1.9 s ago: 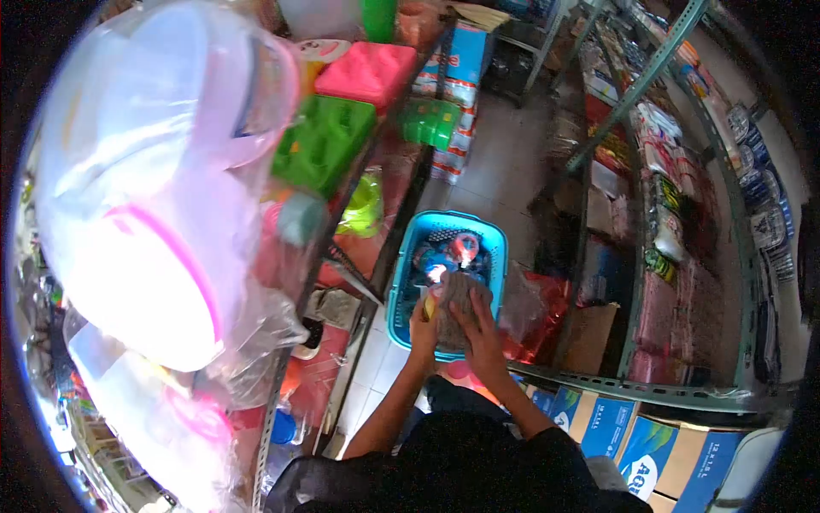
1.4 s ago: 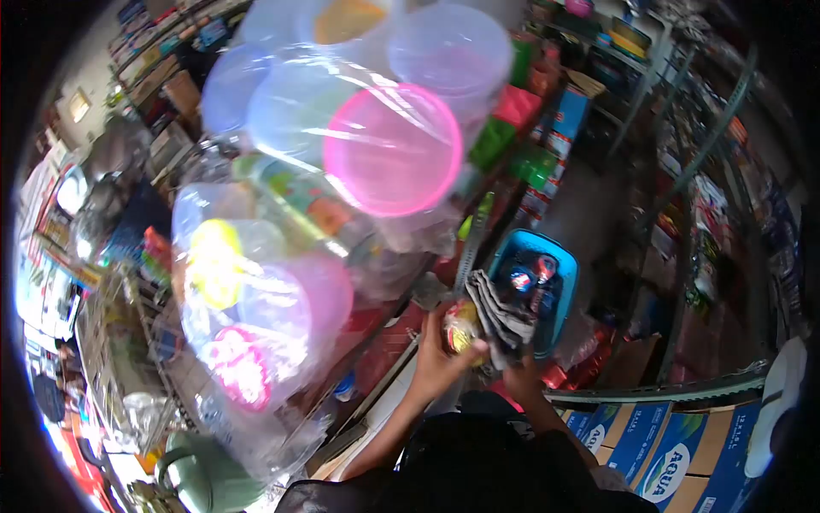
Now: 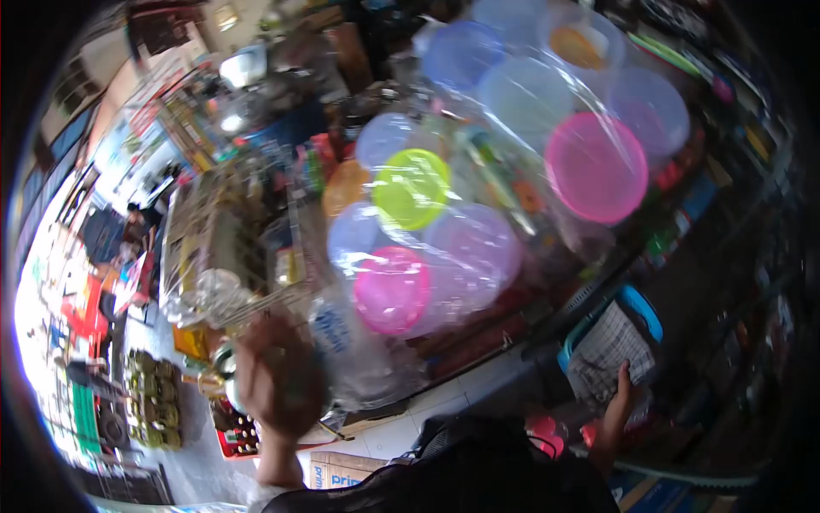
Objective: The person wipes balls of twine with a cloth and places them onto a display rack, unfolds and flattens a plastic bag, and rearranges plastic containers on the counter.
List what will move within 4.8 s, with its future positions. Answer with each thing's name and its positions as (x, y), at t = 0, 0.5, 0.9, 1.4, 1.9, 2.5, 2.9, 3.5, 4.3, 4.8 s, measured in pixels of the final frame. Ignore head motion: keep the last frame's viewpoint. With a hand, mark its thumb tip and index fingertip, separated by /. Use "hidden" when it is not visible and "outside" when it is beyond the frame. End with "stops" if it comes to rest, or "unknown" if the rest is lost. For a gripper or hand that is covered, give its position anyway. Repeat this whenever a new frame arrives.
grey checked cloth: (607, 355) (676, 392) (662, 424) (629, 331) (587, 348) (506, 391) (492, 395) (552, 398) (678, 387) (675, 415)
green twine ball: hidden hidden (569, 355) (559, 354) (538, 352) (458, 393) (441, 421) (249, 266) hidden hidden
left hand: (312, 358)/(298, 334) (601, 363)/(600, 358) (575, 355)/(593, 346) (585, 342)/(589, 342) (544, 364)/(526, 329) (418, 404)/(424, 380) (395, 467)/(366, 421) (208, 247)/(189, 218) (607, 354)/(605, 347) (620, 339)/(615, 311)
right hand: (624, 366)/(622, 363) (686, 400)/(681, 404) (667, 425)/(666, 434) (626, 356)/(630, 323) (578, 364)/(580, 352) (488, 398)/(481, 381) (476, 423)/(469, 398) (580, 396)/(570, 372) (691, 398)/(686, 390) (683, 415)/(675, 417)

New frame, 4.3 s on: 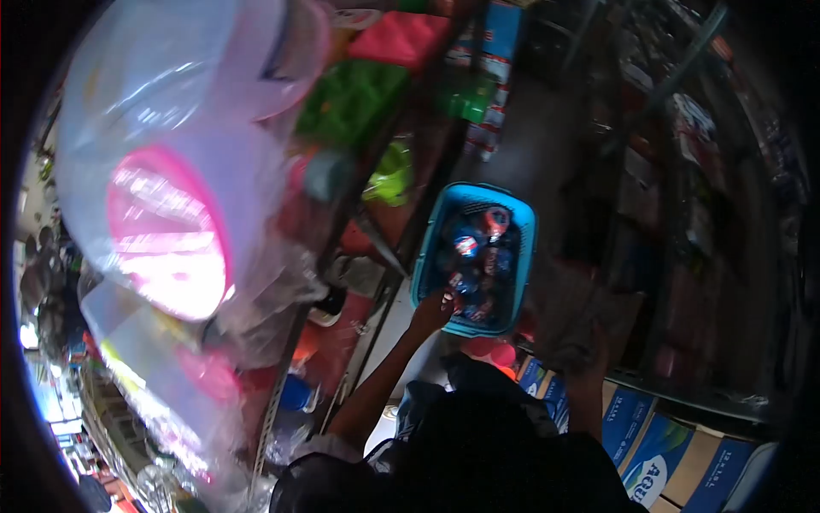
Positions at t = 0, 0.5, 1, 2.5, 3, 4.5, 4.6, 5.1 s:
grey checked cloth: (570, 321) (589, 340) (461, 278) (241, 461) (262, 496) (594, 338) (588, 343) (495, 270)
blue twine ball: (468, 242) (468, 240) hidden outside (124, 481) hidden hidden hidden
left hand: (455, 306)/(450, 295) (479, 251)/(455, 224) (461, 297)/(448, 277) outside unknown
right hand: (598, 331)/(586, 316) (600, 341)/(592, 335) (478, 293)/(484, 260) (269, 492)/(261, 468) (264, 507)/(252, 473) (609, 337)/(601, 335) (602, 339)/(595, 339) (497, 289)/(497, 277)

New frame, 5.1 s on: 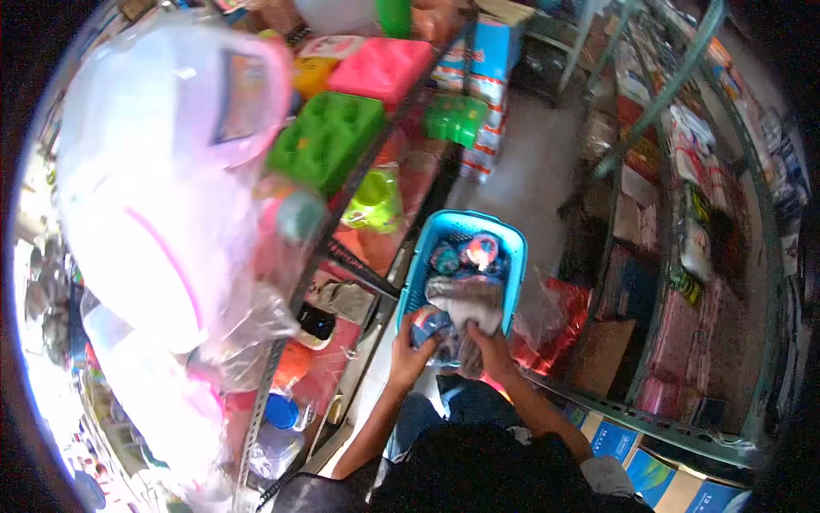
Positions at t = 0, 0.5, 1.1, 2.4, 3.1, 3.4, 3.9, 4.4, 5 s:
grey checked cloth: (468, 308) (379, 414) (244, 476) (286, 506) (537, 343) (575, 342) (583, 359) (546, 366) (527, 321)
blue twine ball: (433, 330) (359, 356) (301, 411) (114, 398) stops
blue twine ball: (487, 289) (487, 289) (487, 289) (487, 289) (487, 289) (487, 289) (490, 290) (485, 288) (490, 307)
left hand: (440, 341)/(426, 314) (274, 460)/(247, 431) outside unknown
right hand: (468, 328)/(470, 315) (375, 446)/(365, 424) (263, 498)/(248, 481) outside/(282, 492) (553, 354)/(549, 341) (588, 344)/(581, 340) (591, 361)/(588, 359) (548, 368)/(551, 369) (512, 348)/(528, 337)

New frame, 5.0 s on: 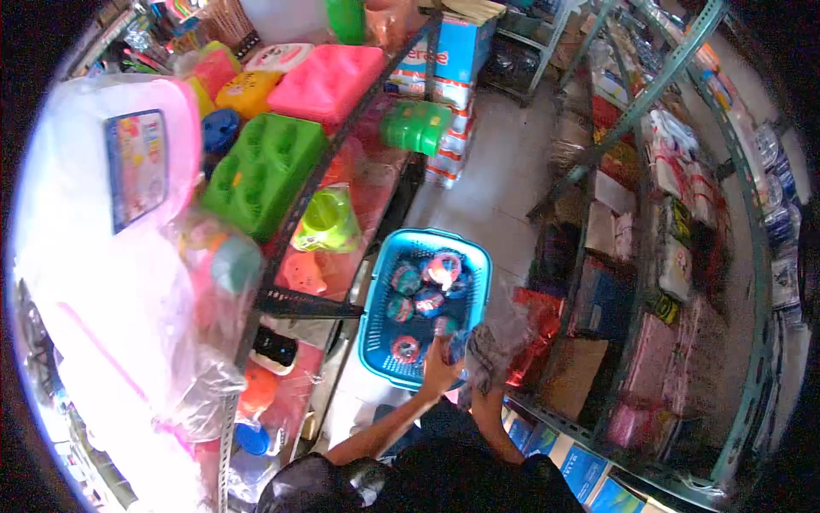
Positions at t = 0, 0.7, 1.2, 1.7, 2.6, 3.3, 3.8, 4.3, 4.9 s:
grey checked cloth: (489, 353) (399, 376) (274, 506) outside (315, 484) (538, 403) (544, 411) (369, 399) outside
blue twine ball: (450, 339) (366, 396) (270, 473) outside (115, 466) stops
red twine ball: (445, 268) (445, 268) (445, 268) (445, 268) (445, 268) (445, 268) (444, 276) (347, 387) outside
left hand: (467, 359)/(450, 335) (362, 452)/(318, 408) outside unknown
right hand: (474, 382)/(491, 368) (406, 396)/(393, 385) outside/(273, 502) outside (315, 498)/(326, 466) (546, 404)/(547, 400) (542, 416)/(545, 416) (376, 410)/(384, 371) outside/(231, 497)

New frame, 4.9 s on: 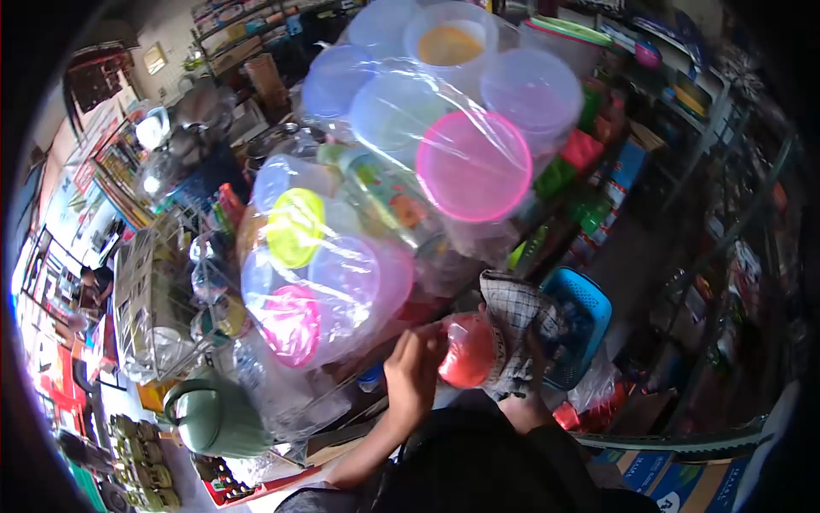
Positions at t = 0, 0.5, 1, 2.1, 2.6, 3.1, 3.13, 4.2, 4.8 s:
grey checked cloth: (516, 327) (359, 370) (322, 431) (653, 345) (654, 392) (619, 359) (612, 357) (497, 311) (381, 365)
red twine ball: (466, 350) (351, 421) (269, 415) hidden hidden hidden hidden (182, 281) (182, 281)
blue twine ball: (547, 369) (547, 369) (547, 369) (547, 369) (551, 370) (577, 344) (581, 342) (461, 348) (347, 404)
left hand: (433, 342)/(427, 317) (330, 474)/(286, 428) (242, 473)/(183, 430) (532, 328)/(536, 326) (557, 374)/(557, 353) (577, 346)/(568, 332) (581, 344)/(571, 331) (484, 383)/(455, 317) (327, 436)/(293, 407)
right hand: (529, 330)/(499, 311) (368, 385)/(344, 374) (316, 429)/(299, 409) (665, 356)/(652, 338) (668, 391)/(656, 389) (621, 359)/(614, 363) (610, 358)/(607, 362) (510, 357)/(497, 341) (360, 395)/(355, 370)

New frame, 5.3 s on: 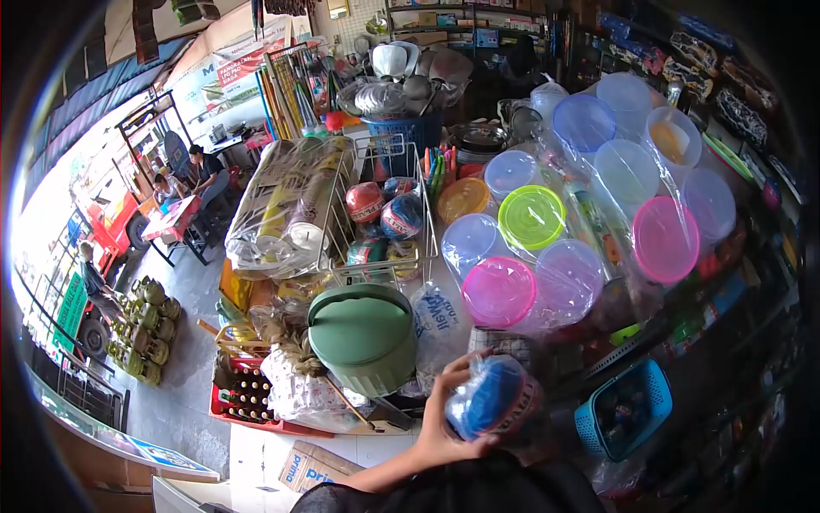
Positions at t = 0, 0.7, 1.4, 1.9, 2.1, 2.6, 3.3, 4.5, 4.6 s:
grey checked cloth: (512, 349) (569, 397) (699, 443) (678, 474) (671, 466) (664, 375) (623, 358) (614, 390) (641, 396)
blue twine ball: (493, 400) (439, 269) stops
red twine ball: (594, 420) (594, 420) (594, 420) (583, 423) (618, 418) (661, 390) (609, 387) (400, 235) (400, 235)
left hand: (498, 433)/(470, 369) (376, 250)/(324, 211) (634, 388)/(632, 388) (588, 431)/(589, 413) (618, 427)/(614, 409) (668, 382)/(660, 376) (617, 392)/(614, 352) (480, 355)/(479, 344) (558, 364)/(564, 354)
right hand: (529, 397)/(531, 376) (592, 406)/(597, 388) (691, 452)/(699, 451) (690, 473)/(679, 476) (679, 463)/(668, 469) (670, 385)/(661, 386) (626, 377)/(607, 370) (625, 400)/(632, 394) (651, 400)/(653, 397)

